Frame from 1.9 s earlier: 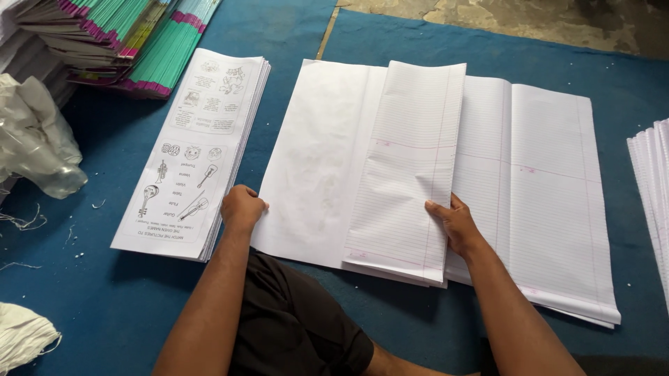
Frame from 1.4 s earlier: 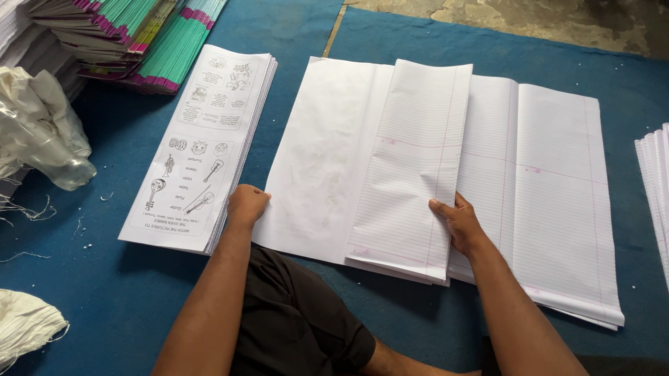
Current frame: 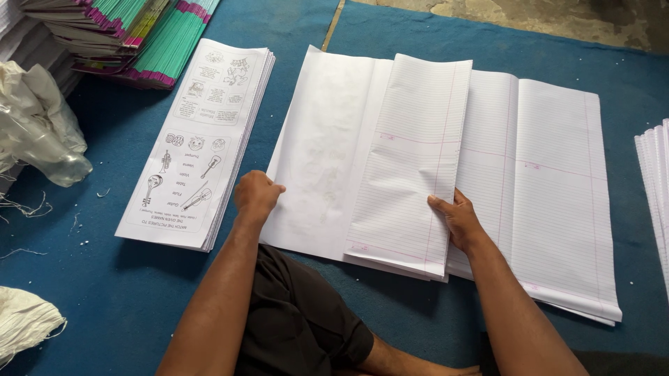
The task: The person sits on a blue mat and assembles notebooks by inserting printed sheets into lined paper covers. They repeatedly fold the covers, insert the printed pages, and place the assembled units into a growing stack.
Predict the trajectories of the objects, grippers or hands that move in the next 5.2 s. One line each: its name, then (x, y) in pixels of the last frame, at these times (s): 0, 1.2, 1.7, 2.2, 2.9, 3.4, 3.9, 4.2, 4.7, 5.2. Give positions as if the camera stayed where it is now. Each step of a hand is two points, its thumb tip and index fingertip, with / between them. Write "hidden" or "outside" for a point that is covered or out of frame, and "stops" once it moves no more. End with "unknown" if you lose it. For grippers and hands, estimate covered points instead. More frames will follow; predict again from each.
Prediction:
folded bundle of lined paper: (411, 167) (409, 167) (407, 167) (402, 168) (422, 206) hidden hidden hidden hidden hidden
white sheet printed with pictures on one side: (322, 155) (322, 155) (326, 157) (338, 151) (396, 150) (399, 166) (399, 166) (401, 167) (401, 168) (402, 158)
left hand: (284, 188)/(273, 194) (279, 175)/(270, 171) (294, 177)/(283, 196) (327, 180)/(332, 178) (385, 178)/(387, 185) (345, 201)/(345, 207) (346, 203)/(345, 206) (355, 200)/(356, 206) (366, 203)/(363, 206) (367, 184)/(371, 181)
right hand: (428, 198)/(434, 187) (426, 198)/(432, 187) (427, 200)/(432, 187) (419, 200)/(425, 188) (417, 200)/(421, 191) (419, 202)/(421, 190) (421, 202)/(421, 192) (419, 206)/(420, 192) (418, 206)/(418, 192) (456, 176)/(425, 191)

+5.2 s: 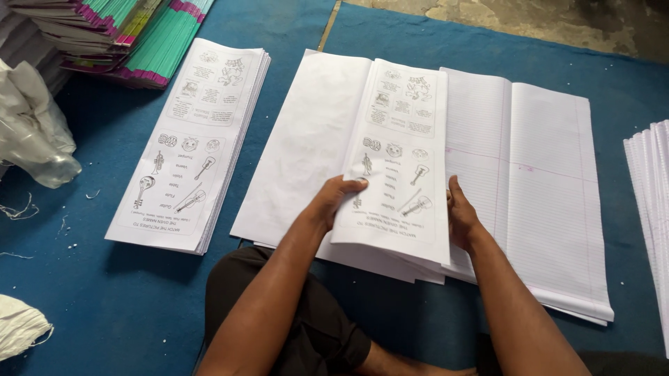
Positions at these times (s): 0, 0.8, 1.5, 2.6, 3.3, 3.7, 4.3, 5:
white sheet printed with pictures on one side: (399, 159) (400, 163) (401, 166) (436, 71) (453, 70) (453, 69) (455, 65) (349, 73)
left hand: (365, 184)/(369, 181) (365, 186)/(370, 187) (357, 190)/(358, 190) (380, 89)/(384, 86) (387, 144)/(389, 136) (385, 133)/(388, 139) (386, 149)/(391, 154) (296, 110)/(295, 103)
right hand: (453, 177)/(421, 191) (467, 150)/(420, 170) (422, 175)/(428, 165) (464, 106)/(474, 83) (462, 128)/(468, 100) (466, 118)/(471, 102) (446, 146)/(449, 131) (362, 119)/(373, 99)

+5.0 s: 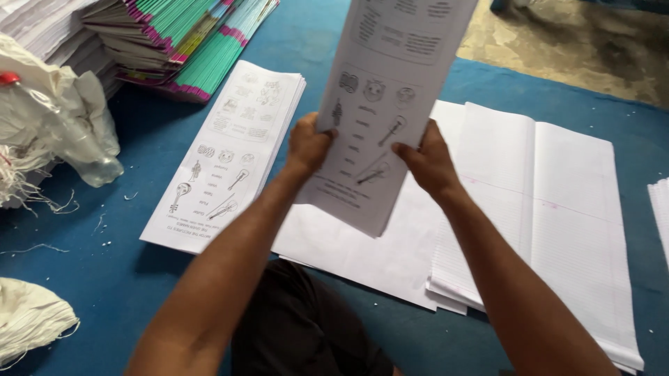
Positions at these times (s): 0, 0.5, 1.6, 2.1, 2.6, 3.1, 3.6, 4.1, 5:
white sheet printed with pictures on one side: (382, 99) (261, 123) (227, 147) (229, 147) (226, 157) stops
large white creased sheet: (361, 245) (361, 245) (361, 245) (361, 245) (361, 245) (373, 178) (379, 181) (382, 185) (384, 177)
left hand: (332, 130)/(331, 124) (219, 153)/(218, 144) (188, 179)/(177, 160) (188, 179)/(173, 157) (300, 172)/(294, 153) (369, 286)/(399, 252) (372, 291)/(397, 255) (376, 295)/(402, 250) (394, 295)/(417, 268)
right hand: (395, 142)/(406, 125) (271, 170)/(285, 147) (236, 196)/(261, 175) (237, 198)/(266, 172) (339, 173)/(341, 163) (438, 283)/(435, 239) (480, 302)/(466, 270) (490, 300)/(496, 298) (476, 316)/(482, 306)

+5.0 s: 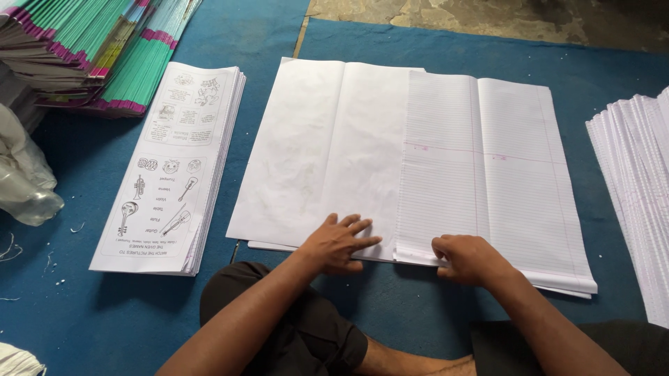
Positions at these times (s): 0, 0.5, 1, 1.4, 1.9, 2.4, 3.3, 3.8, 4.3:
large lined sheet with pink margins: (485, 175) (479, 172) (479, 168) (479, 168) (479, 169) (477, 167) (468, 170) stops
left hand: (362, 267)/(381, 237) (371, 244)/(380, 237) (379, 238)/(384, 234) (383, 238)/(385, 233) (388, 226)/(388, 225) (403, 200)/(402, 213) (399, 224)/(403, 216) stops
right hand: (441, 272)/(446, 261) (421, 265)/(426, 250) (407, 253)/(410, 246) (410, 241)/(411, 241) (428, 222)/(433, 226) (422, 225)/(427, 230) (504, 202)/(519, 201) outside outside

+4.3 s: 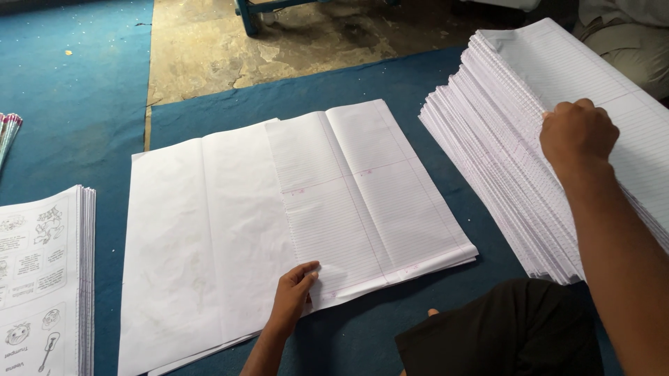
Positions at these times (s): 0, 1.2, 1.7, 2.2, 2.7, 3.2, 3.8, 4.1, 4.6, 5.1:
large lined sheet with pink margins: (361, 195) (357, 194) (359, 192) (344, 198) (315, 205) (320, 201) stops
folded bundle of lined paper: (591, 104) (564, 111) (524, 120) (374, 136) (371, 163) (387, 173) stops
right hand: (549, 114)/(562, 124) (535, 155)/(564, 120) (499, 140)/(518, 112) (405, 110)/(416, 103) (400, 148)/(402, 151) (418, 178)/(431, 164) (421, 182)/(429, 167) stops

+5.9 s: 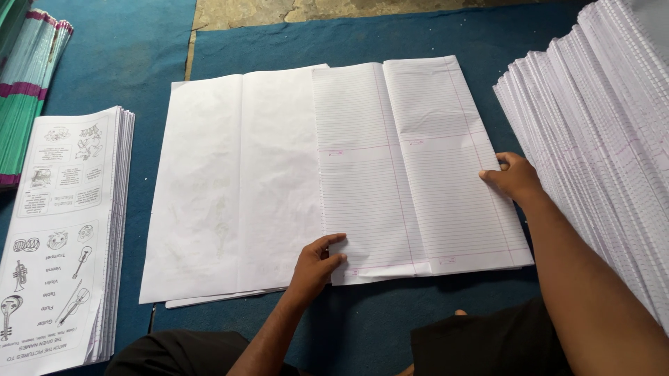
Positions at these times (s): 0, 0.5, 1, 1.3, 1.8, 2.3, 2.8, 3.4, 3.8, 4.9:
large white creased sheet: (238, 178) (238, 178) (238, 178) (238, 178) (238, 178) (238, 178) (238, 178) (238, 178) (238, 178) (255, 186)
large lined sheet with pink margins: (362, 172) (370, 177) (409, 165) (454, 155) (446, 167) (444, 166) (447, 167) (440, 163) (389, 144) (336, 175)
left hand: (344, 257)/(343, 237) (379, 246)/(361, 202) (443, 249)/(426, 213) (419, 255)/(410, 241) (431, 246)/(427, 242) (446, 244)/(443, 242) (430, 243)/(428, 239) (415, 243)/(410, 235) (324, 244)/(321, 234) (179, 270)/(164, 268)
right hand: (482, 176)/(497, 160) (417, 170)/(434, 183) (445, 198)/(452, 191) (502, 205)/(517, 200) (498, 221)/(513, 215) (496, 220)/(509, 213) (473, 197)/(489, 203) (470, 200)/(476, 187) (420, 196)/(418, 183) (367, 219)/(372, 207)

